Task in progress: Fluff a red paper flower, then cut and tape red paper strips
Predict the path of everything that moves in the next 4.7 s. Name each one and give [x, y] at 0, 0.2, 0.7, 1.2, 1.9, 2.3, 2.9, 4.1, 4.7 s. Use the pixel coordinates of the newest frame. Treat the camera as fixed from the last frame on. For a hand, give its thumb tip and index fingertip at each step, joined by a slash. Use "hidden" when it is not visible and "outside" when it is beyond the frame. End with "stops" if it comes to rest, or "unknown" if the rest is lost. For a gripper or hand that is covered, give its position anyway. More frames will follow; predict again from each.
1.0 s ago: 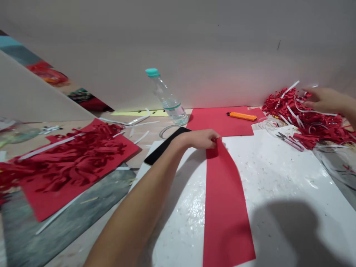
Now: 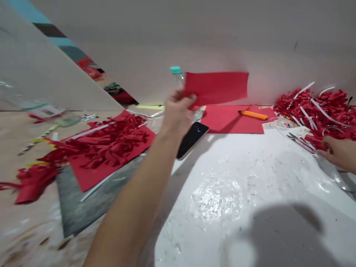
red paper strip: [217, 88] [241, 118] [267, 150] [264, 172] [260, 151] [263, 179] stops
thin white tape roll: [185, 125] [185, 125] [185, 125] [183, 116] [214, 120] [248, 128] [241, 124] [253, 127] [245, 127]
left hand: [200, 99]/[191, 96] [225, 123]/[219, 119] [185, 122]/[182, 123] [178, 109]/[176, 109] [221, 100]/[219, 106] [243, 133]/[245, 126] [247, 118]/[238, 112] [243, 138]/[243, 136] [248, 121]/[240, 126]
right hand: [316, 151]/[323, 151] [286, 140]/[287, 127] [272, 136]/[261, 139] [248, 152]/[256, 153] [257, 127]/[263, 136] [249, 148]/[247, 145] [249, 140]/[259, 139] [260, 131]/[256, 136] [248, 142]/[247, 139]

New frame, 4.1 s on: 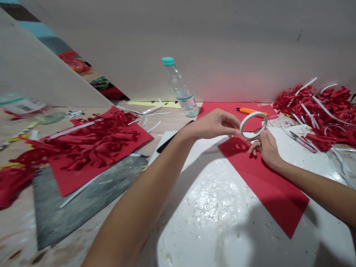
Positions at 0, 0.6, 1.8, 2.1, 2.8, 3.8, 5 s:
thin white tape roll: [254, 125] [245, 125] [246, 133] [245, 133] [238, 145] [239, 145] [278, 126]
left hand: [243, 136]/[243, 135] [248, 118]/[239, 124] [231, 112]/[230, 114] unknown
right hand: [261, 129]/[256, 135] [248, 141]/[246, 138] [250, 140]/[249, 144] [250, 140]/[247, 143] [248, 144]/[248, 143] [259, 144]/[249, 139] [284, 108]/[284, 111]

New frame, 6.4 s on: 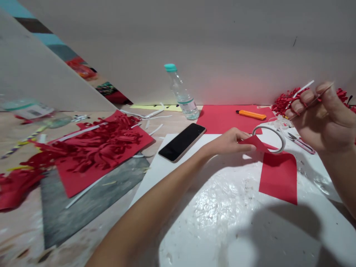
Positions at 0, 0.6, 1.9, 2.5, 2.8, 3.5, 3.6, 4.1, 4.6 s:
red paper strip: [276, 167] [248, 146] [251, 145] [251, 145] [250, 146] [250, 146] [250, 146] [250, 147] [248, 148]
thin white tape roll: [269, 139] [263, 177] [257, 171] [257, 169] [256, 169] stops
left hand: [256, 148]/[249, 152] [249, 127]/[234, 143] [250, 132]/[260, 132] [250, 132]/[261, 133] [250, 132]/[261, 134] [250, 134]/[254, 143] [248, 135]/[255, 143] [247, 133]/[248, 141] [245, 133]/[246, 141]
right hand: [326, 87]/[323, 93] [256, 133]/[260, 140] [254, 132]/[253, 136] [254, 131]/[252, 135] [254, 131]/[252, 135] [254, 132]/[252, 136] [254, 132]/[252, 137] [252, 133]/[250, 138] [249, 138]/[248, 137]

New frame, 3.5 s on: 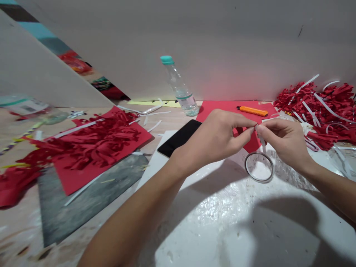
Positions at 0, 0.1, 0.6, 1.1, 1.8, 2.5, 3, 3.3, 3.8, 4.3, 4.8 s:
red paper strip: [253, 143] [253, 143] [252, 144] [250, 145] [249, 146] [249, 146] [246, 131] [247, 125] [247, 116] stops
thin white tape roll: [259, 167] [259, 166] [257, 165] [256, 166] [257, 165] [256, 166] [256, 164] [256, 159] [257, 157] [258, 157] [255, 154]
left hand: [252, 130]/[256, 140] [250, 131]/[257, 140] [249, 129]/[250, 138] [247, 129]/[248, 138] [246, 131]/[248, 136] [246, 131]/[249, 138] [239, 123]/[242, 134] [240, 122]/[241, 132] [242, 123]/[240, 137] [251, 137]/[254, 133] [245, 130]/[253, 134]
right hand: [256, 128]/[255, 133] [256, 129]/[255, 133] [254, 130]/[253, 134] [251, 134]/[250, 134] [249, 137]/[247, 138] [248, 141]/[247, 143] [246, 140]/[249, 143] [249, 135]/[251, 144] [250, 134]/[253, 143] [251, 134]/[253, 143] [250, 135]/[247, 139]

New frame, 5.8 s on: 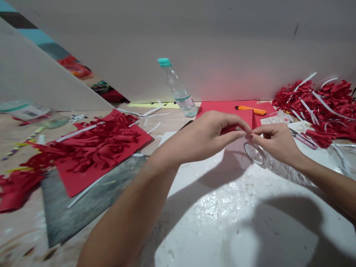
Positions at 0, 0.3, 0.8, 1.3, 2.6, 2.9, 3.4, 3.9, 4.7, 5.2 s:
red paper strip: [244, 118] [243, 118] [242, 116] [246, 117] [286, 170] [262, 171] [266, 174] stops
thin white tape roll: [255, 154] [254, 153] [253, 155] [246, 153] [334, 126] [258, 150] [260, 146] [262, 146] [267, 147] [270, 148]
left hand: [246, 134]/[250, 136] [246, 132]/[252, 133] [244, 133]/[254, 133] [239, 129]/[251, 127] [260, 137]/[263, 130] [225, 150]/[224, 137] [224, 164]/[234, 154] [224, 165]/[237, 153] [236, 168]/[240, 155] [238, 167]/[242, 156]
right hand: [246, 136]/[245, 139] [247, 135]/[246, 138] [245, 139]/[241, 132] [251, 168]/[252, 145] outside/[346, 184] [267, 156]/[269, 166] [267, 149]/[266, 158] [270, 146]/[272, 157] [275, 147]/[279, 157] [278, 147]/[282, 156]

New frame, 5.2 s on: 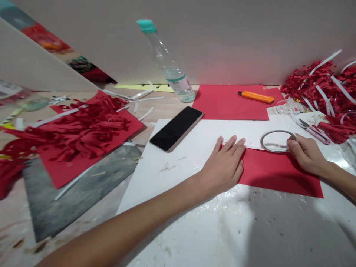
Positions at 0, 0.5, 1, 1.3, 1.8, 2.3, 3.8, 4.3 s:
red paper strip: [269, 171] [268, 171] [267, 171] [262, 169] [250, 169] [250, 168] [252, 169] [244, 167]
thin white tape roll: [278, 142] [281, 145] [283, 146] [279, 146] [270, 147] [273, 147] [280, 146] [284, 149]
left hand: [241, 161]/[245, 149] [247, 165]/[249, 148] [246, 167]/[251, 150] [246, 171]/[247, 150] [248, 169]/[245, 149] [249, 173]/[247, 150] [251, 173]/[256, 155] [246, 173]/[254, 155]
right hand: [288, 142]/[291, 151] [289, 145]/[297, 154] [292, 146]/[299, 154] [289, 147]/[297, 155] [279, 147]/[286, 152] [282, 148]/[288, 154] [286, 133]/[294, 150] [283, 141]/[299, 152]

